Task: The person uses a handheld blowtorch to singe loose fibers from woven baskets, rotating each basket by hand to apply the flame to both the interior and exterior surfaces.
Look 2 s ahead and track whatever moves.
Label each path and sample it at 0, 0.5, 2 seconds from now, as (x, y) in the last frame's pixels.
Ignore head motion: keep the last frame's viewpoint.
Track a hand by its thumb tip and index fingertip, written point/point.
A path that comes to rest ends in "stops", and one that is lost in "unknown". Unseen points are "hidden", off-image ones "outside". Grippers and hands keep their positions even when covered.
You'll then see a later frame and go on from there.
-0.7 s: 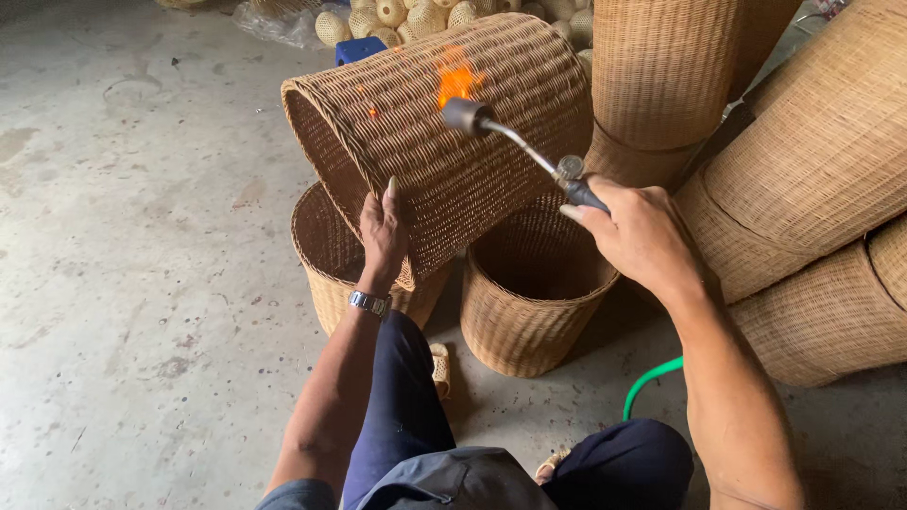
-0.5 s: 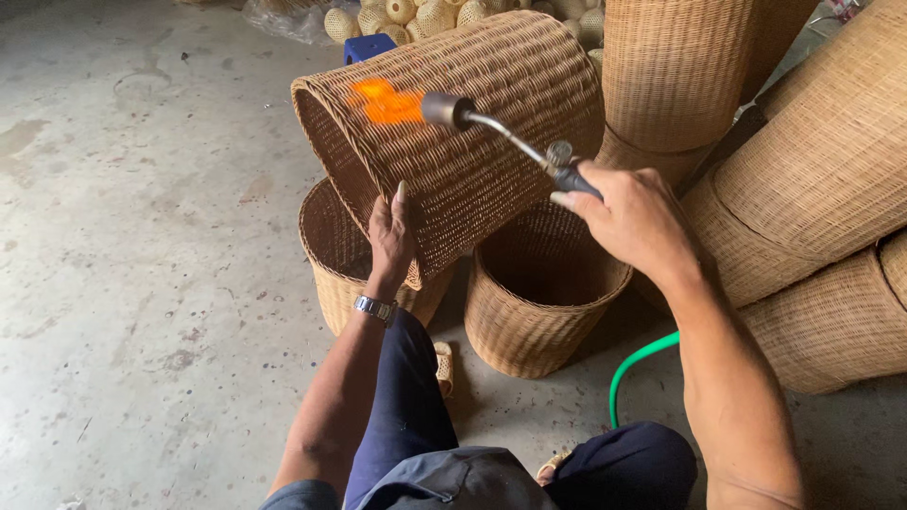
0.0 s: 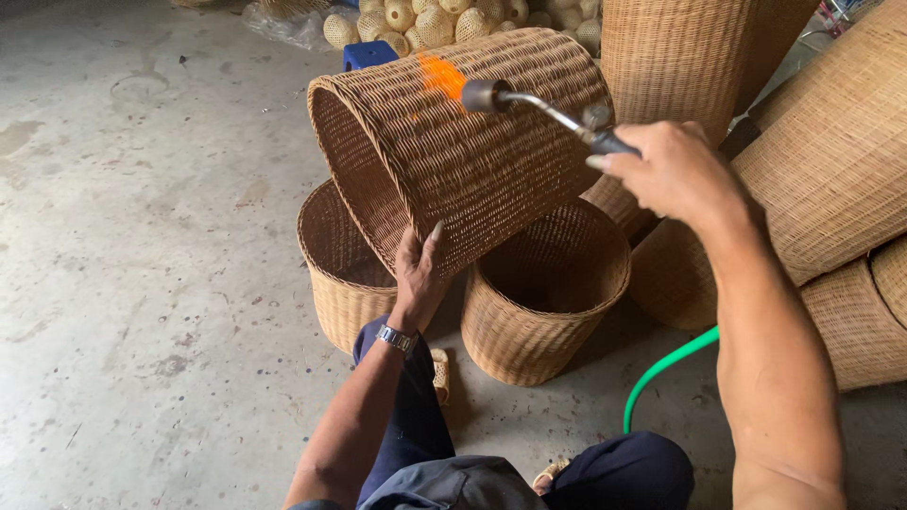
handheld blowtorch with green hose: (558, 116) (607, 87) (633, 183)
left hand: (437, 231)/(440, 217) (420, 240)/(421, 229) (400, 222)/(405, 223)
right hand: (598, 163)/(607, 165) (642, 129)/(646, 135) (651, 239)/(656, 240)

